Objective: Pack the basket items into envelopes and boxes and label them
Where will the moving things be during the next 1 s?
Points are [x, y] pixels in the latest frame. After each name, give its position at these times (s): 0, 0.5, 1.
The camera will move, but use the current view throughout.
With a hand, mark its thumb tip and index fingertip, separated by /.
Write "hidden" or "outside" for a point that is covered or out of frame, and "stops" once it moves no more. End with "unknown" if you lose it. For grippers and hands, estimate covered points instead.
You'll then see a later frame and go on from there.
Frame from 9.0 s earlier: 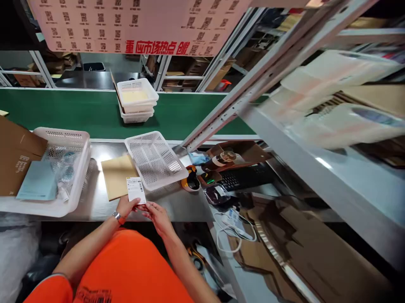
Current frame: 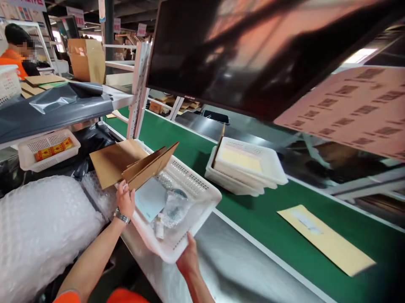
white plastic basket with goods: [174, 206] [164, 201] [164, 201]
brown cardboard box: [152, 167] [301, 243] outside
left hand: [132, 188]/[131, 190] [174, 237]/[184, 230] outside
right hand: [186, 228]/[172, 224] [258, 268]/[235, 249] outside

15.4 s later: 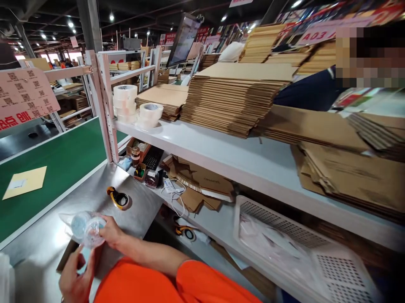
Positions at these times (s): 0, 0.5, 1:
bubble wrap piece: [89, 231] [82, 238] [86, 239]
round blue tins in clear bags: [84, 226] [77, 236] [80, 235]
left hand: [92, 250]/[90, 245] [79, 240]/[84, 238] [81, 240]/[87, 236]
right hand: [85, 234]/[88, 220] [82, 243]/[86, 229] unknown

